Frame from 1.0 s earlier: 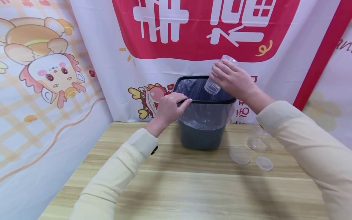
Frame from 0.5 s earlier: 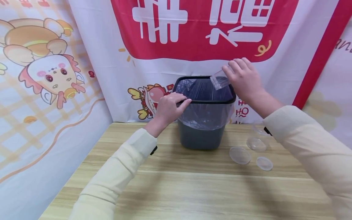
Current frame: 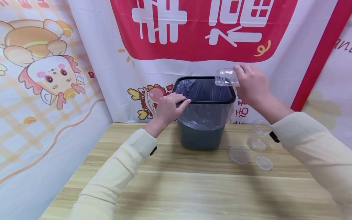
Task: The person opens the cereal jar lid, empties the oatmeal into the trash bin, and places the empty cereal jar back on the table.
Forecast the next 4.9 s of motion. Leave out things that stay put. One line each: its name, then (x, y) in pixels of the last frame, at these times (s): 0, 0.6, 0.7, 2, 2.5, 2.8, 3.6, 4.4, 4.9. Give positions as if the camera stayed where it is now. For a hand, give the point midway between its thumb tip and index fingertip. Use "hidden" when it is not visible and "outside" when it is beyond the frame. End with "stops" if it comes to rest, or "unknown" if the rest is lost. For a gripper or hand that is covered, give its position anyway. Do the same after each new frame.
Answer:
clear plastic cereal jar: (229, 78) (238, 80) (240, 81) (246, 109) (243, 120) (239, 129) (228, 146) (217, 161) (214, 166)
right hand: (231, 78) (238, 84) (239, 86) (240, 111) (236, 120) (232, 128) (221, 147) (212, 163) (210, 167)

